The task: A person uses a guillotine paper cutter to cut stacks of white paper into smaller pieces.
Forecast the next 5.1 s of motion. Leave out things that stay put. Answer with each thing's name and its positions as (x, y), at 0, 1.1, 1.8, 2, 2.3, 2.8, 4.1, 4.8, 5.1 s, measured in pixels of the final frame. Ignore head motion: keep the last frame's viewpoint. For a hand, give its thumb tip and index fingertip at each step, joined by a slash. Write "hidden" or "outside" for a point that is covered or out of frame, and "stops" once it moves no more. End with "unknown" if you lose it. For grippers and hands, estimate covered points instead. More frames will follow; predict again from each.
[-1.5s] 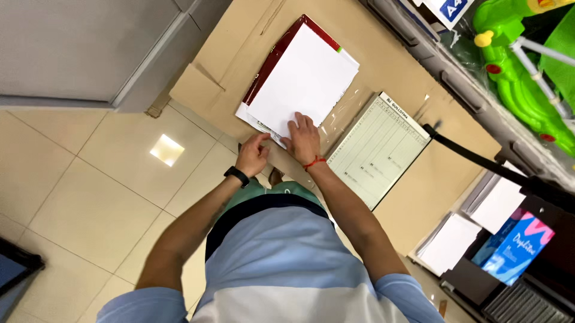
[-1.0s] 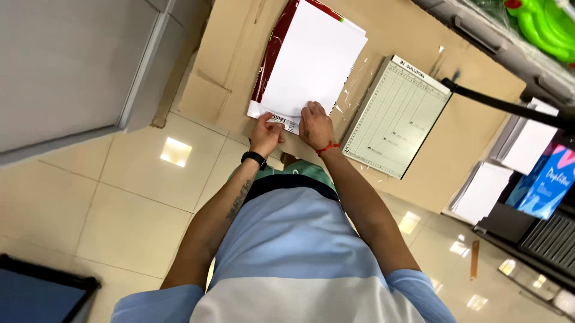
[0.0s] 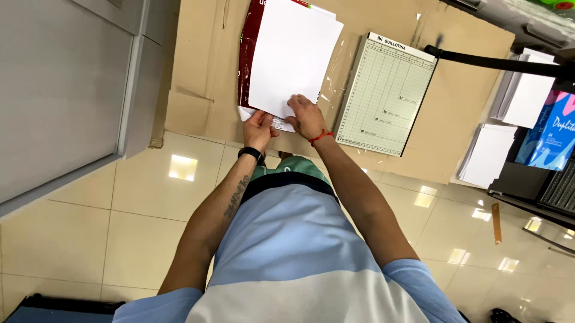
thin batch of white paper sheets: (293, 57) (288, 62) (291, 61) (294, 54) (291, 54) (291, 53) (293, 57) (374, 120) (410, 123)
left hand: (270, 116)/(270, 108) (273, 111)/(272, 107) (269, 119)/(269, 102) (277, 124)/(287, 101) (254, 120)/(243, 99) (254, 119)/(242, 108) (276, 111)/(264, 118) (329, 93)/(335, 76) (362, 105)/(382, 97)
right hand: (284, 119)/(288, 105) (280, 120)/(289, 110) (286, 117)/(287, 99) (285, 118)/(288, 95) (278, 120)/(284, 98) (278, 120)/(285, 96) (288, 103)/(288, 91) (415, 141)/(414, 136) (448, 141)/(451, 136)

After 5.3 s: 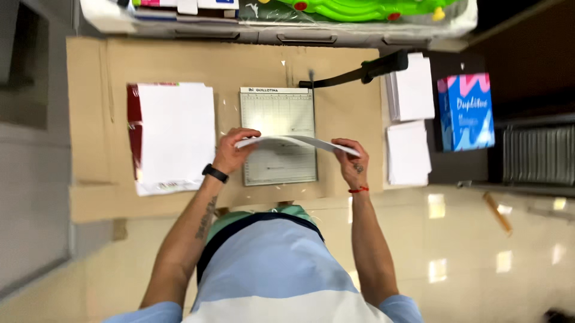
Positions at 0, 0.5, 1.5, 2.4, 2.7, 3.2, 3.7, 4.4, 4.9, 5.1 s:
thin batch of white paper sheets: (296, 142) (293, 124) (293, 148) (319, 131) (314, 130) (315, 128) (318, 136) (288, 117) (284, 116) (289, 140)
left hand: (257, 143)/(259, 132) (268, 133)/(266, 126) (268, 141)/(263, 137) (299, 123)/(294, 107) (298, 123)/(290, 107) (298, 123)/(289, 107) (300, 129)/(273, 102) (263, 118)/(261, 113) (257, 116)/(255, 112) (266, 131)/(262, 132)
right hand: (334, 145)/(335, 141) (315, 133)/(317, 126) (321, 151)/(324, 151) (341, 134)/(341, 133) (338, 136)/(338, 136) (340, 130)/(340, 130) (352, 135)/(350, 130) (312, 134)/(313, 129) (310, 127)/(311, 124) (318, 141)/(322, 139)

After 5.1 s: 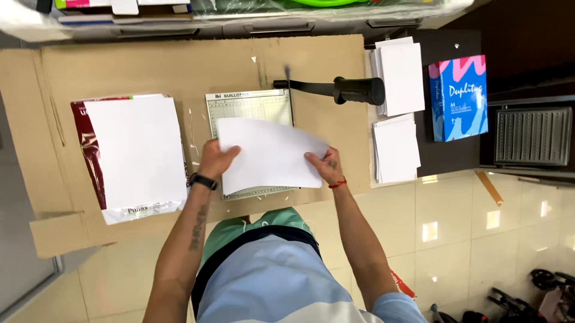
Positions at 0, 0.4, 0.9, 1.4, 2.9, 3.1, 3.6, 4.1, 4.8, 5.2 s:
thin batch of white paper sheets: (270, 155) (296, 140) (298, 134) (298, 133) (296, 133) stops
left hand: (243, 149)/(238, 150) (263, 138)/(248, 113) (275, 133)/(269, 111) (275, 133)/(267, 111) (275, 131)/(268, 111) (275, 131)/(268, 111) (275, 131)/(268, 111) (275, 130)/(268, 110) (280, 130)/(271, 109) (294, 134)/(279, 109)
right hand: (302, 153)/(306, 150) (318, 139)/(323, 136) (321, 132)/(323, 129) (323, 130)/(324, 130) (323, 128)/(323, 130) (323, 129)/(324, 131) (323, 129)/(323, 131) (322, 128)/(322, 130) (330, 132)/(333, 132) (342, 103)/(358, 65)

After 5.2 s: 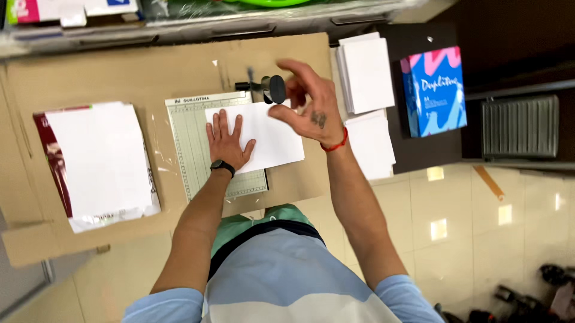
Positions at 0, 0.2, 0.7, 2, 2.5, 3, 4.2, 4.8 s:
thin batch of white paper sheets: (255, 137) (253, 138) (253, 133) (229, 136) (232, 139) (253, 130) (320, 181) (300, 179)
black guillotine blade lever: (267, 88) (262, 99) (263, 157) (261, 139) (259, 56) stops
left hand: (255, 139)/(241, 115) (255, 140)/(240, 114) (254, 140)/(239, 115) (249, 141)/(241, 115) (252, 140)/(236, 110) (274, 131)/(257, 107) (309, 177)/(309, 153) (279, 172)/(278, 158)
right hand: (268, 109)/(282, 69) (243, 102)/(263, 96) (268, 217)/(274, 213) (287, 152)/(250, 172) (275, 77)/(258, 93) (283, 154)/(283, 153) (323, 194)/(327, 192) (323, 185)/(322, 182)

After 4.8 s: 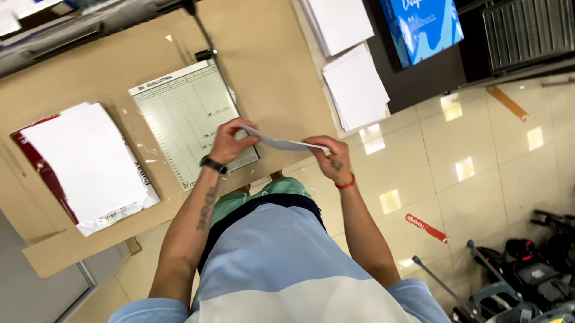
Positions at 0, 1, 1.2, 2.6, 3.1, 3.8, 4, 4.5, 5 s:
thin batch of white paper sheets: (283, 142) (185, 122) (196, 131) hidden hidden hidden hidden hidden hidden
stack of half-size white paper: (356, 88) (356, 88) (356, 88) (362, 97) (383, 119) (260, 122) (198, 121) (173, 113) (163, 111)
left hand: (261, 141)/(256, 125) (171, 131)/(167, 124) (181, 135)/(177, 131) (350, 99)/(341, 64) (369, 120)/(356, 97) (246, 143)/(228, 126) (191, 139)/(180, 131) (171, 127)/(152, 117) (162, 122)/(147, 120)
right hand: (308, 143)/(306, 139) (199, 122)/(194, 114) (211, 125)/(214, 123) (380, 111)/(370, 114) (390, 123)/(392, 123) (285, 123)/(281, 110) (219, 119)/(210, 107) (194, 119)/(185, 96) (184, 111)/(182, 88)

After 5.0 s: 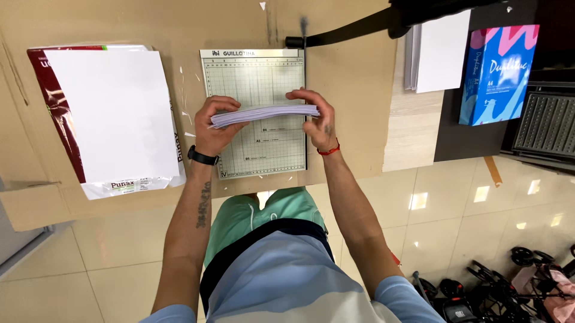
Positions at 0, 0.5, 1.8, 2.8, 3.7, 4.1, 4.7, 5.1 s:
stack of half-size white paper: (265, 113) (264, 113) (265, 115) (255, 116) (266, 121) (353, 165) (416, 126) (412, 126)
left hand: (251, 119)/(235, 110) (249, 122)/(234, 109) (254, 123)/(245, 99) (240, 123)/(236, 95) (252, 131)/(251, 117) (325, 154)/(307, 117) (363, 191)/(352, 172) (375, 191)/(362, 174)
right hand: (292, 123)/(290, 92) (307, 111)/(294, 96) (276, 123)/(276, 100) (275, 125)/(269, 107) (288, 132)/(286, 117) (357, 172)/(362, 164) (420, 140)/(419, 141) (424, 153)/(416, 158)

